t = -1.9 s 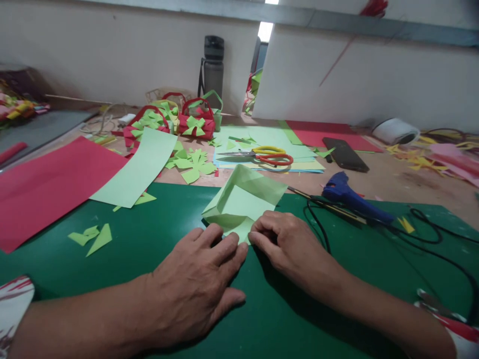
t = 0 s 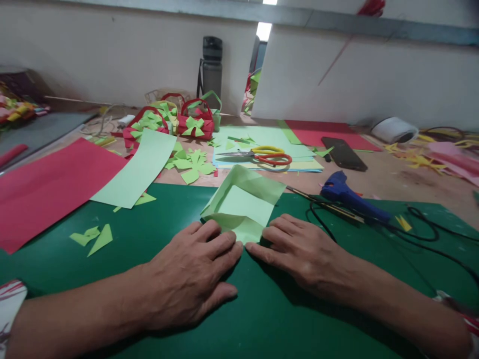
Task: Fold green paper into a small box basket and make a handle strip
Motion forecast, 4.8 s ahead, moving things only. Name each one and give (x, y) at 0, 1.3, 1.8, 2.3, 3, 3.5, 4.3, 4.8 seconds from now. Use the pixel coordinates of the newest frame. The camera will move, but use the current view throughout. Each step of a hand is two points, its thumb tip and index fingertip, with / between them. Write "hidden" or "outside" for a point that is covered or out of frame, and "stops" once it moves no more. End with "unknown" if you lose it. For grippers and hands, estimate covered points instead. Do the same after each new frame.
light green folded paper box: (242, 203) (238, 215) (231, 209) (228, 204) (226, 204) (226, 201) (227, 206) (227, 205)
left hand: (238, 290)/(245, 254) (210, 227)/(201, 230) (219, 255)/(214, 247) (216, 263)/(218, 259) (224, 282)/(224, 261) (218, 252)/(218, 257) (213, 256)/(217, 262) (215, 261)/(216, 265)
right hand: (272, 257)/(249, 247) (283, 241)/(264, 239) (259, 254)/(234, 244) (253, 248)/(231, 239) (246, 250)/(236, 243) (235, 243)/(240, 249) (231, 239)/(236, 253) (233, 240)/(236, 250)

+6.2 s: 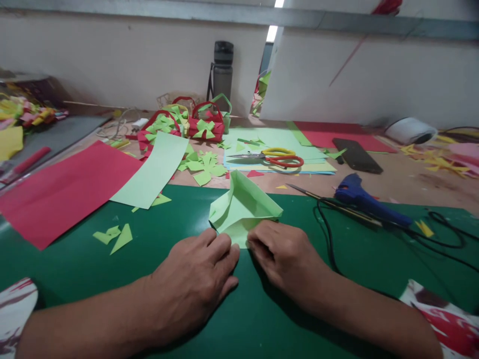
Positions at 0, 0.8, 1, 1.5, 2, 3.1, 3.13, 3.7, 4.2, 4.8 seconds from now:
light green folded paper box: (244, 207) (244, 210) (244, 209) (244, 209) (244, 209) (241, 221) (242, 222) (278, 221) (280, 228) (256, 232)
left hand: (235, 275)/(236, 262) (234, 274)/(233, 266) (233, 275)/(233, 266) (232, 282)/(237, 263) (234, 284)/(237, 266) (217, 229)/(228, 219) (217, 228)/(231, 215) (272, 241)/(265, 209) (259, 231)/(236, 235) (269, 236)/(266, 238)
right hand: (256, 240)/(255, 253) (262, 268)/(250, 255) (264, 267)/(249, 254) (266, 264)/(243, 250) (279, 262)/(255, 254) (278, 235)/(245, 224) (276, 233)/(241, 220) (281, 197)/(280, 210) (283, 184)/(286, 193) (279, 218)/(273, 206)

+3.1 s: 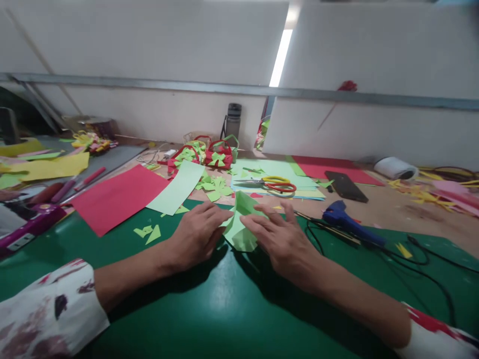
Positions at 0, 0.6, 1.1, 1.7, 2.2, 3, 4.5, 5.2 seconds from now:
light green folded paper box: (241, 223) (262, 218) (263, 223) (248, 220) (247, 228) (257, 237) (246, 233) (250, 224)
left hand: (224, 226)/(234, 218) (258, 229)/(254, 209) (250, 223)/(236, 225) (254, 221)/(253, 225) (259, 208)/(248, 224) (268, 226)/(266, 223) (254, 224)/(257, 223) (256, 246)/(258, 234)
right hand: (265, 234)/(240, 222) (264, 204)/(264, 212) (265, 196)/(268, 202) (261, 214)/(258, 207) (260, 225)/(254, 210) (267, 224)/(261, 220) (262, 229)/(266, 234) (270, 228)/(270, 237)

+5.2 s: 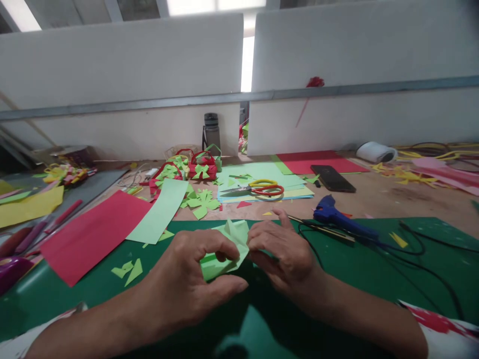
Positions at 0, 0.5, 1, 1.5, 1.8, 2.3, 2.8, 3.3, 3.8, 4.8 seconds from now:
light green folded paper box: (230, 247) (232, 240) (238, 238) (238, 239) (236, 240) (237, 241) (237, 242) (236, 242) stops
left hand: (237, 275)/(237, 261) (234, 258)/(241, 263) (237, 254)/(244, 267) (238, 258)/(243, 275) (241, 260)/(244, 277) (234, 251)/(237, 262) (238, 257)/(242, 263) (237, 258)/(242, 271) (233, 257)/(235, 268) (232, 259)/(236, 274)
right hand: (253, 247)/(254, 259) (252, 250)/(252, 261) (256, 245)/(239, 218) (255, 246)/(234, 216) (254, 249)/(232, 222) (247, 263)/(245, 258) (249, 257)/(251, 267) (251, 255)/(253, 269) (249, 254)/(251, 264) (252, 250)/(248, 258)

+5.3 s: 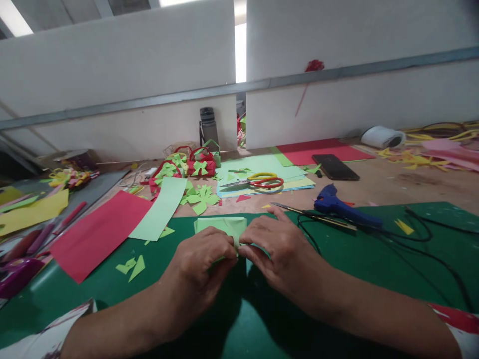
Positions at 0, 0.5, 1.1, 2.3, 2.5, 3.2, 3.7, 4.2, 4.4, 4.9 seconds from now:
light green folded paper box: (226, 230) (224, 229) (231, 236) (227, 235) (229, 237) (224, 236) (228, 229) (228, 237) (227, 237) (228, 246)
left hand: (231, 254)/(235, 270) (234, 254)/(238, 272) (224, 245)/(231, 240) (218, 242)/(222, 254) (220, 242)/(224, 255) (223, 245)/(225, 227) (225, 243)/(230, 246) (231, 243)/(234, 248) (230, 242)/(232, 248) (225, 229)/(232, 237)
right hand: (242, 244)/(243, 254) (246, 242)/(248, 260) (249, 249)/(244, 261) (240, 246)/(241, 250) (239, 245)/(241, 251) (247, 237)/(249, 252) (243, 239)/(244, 252) (240, 242)/(246, 252) (237, 243)/(241, 253) (239, 234)/(238, 243)

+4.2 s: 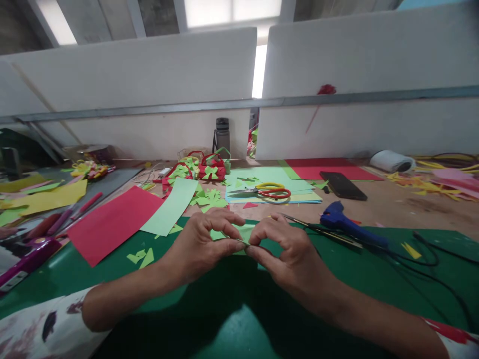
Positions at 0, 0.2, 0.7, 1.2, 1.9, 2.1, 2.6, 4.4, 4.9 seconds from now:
light green folded paper box: (239, 236) (238, 236) (239, 245) (235, 239) (241, 238) (239, 239) (233, 245) (231, 225) (233, 227)
blue hot glue gun: (347, 225) (347, 225) (347, 225) (347, 225) (347, 225) (347, 225) (347, 225) (327, 233) (327, 269)
left hand: (242, 243)/(244, 246) (241, 241)/(243, 247) (237, 229)/(243, 237) (237, 221)/(240, 229) (239, 238)/(247, 248) (237, 237)/(248, 248) (230, 228)/(236, 217) (219, 234)/(221, 245) (235, 250)/(230, 257)
right hand: (250, 243)/(255, 251) (248, 243)/(251, 253) (249, 235)/(248, 243) (254, 229)/(257, 240) (256, 243)/(251, 250) (257, 245)/(251, 250) (259, 230)/(255, 240) (313, 248)/(305, 243) (317, 292)/(299, 263)

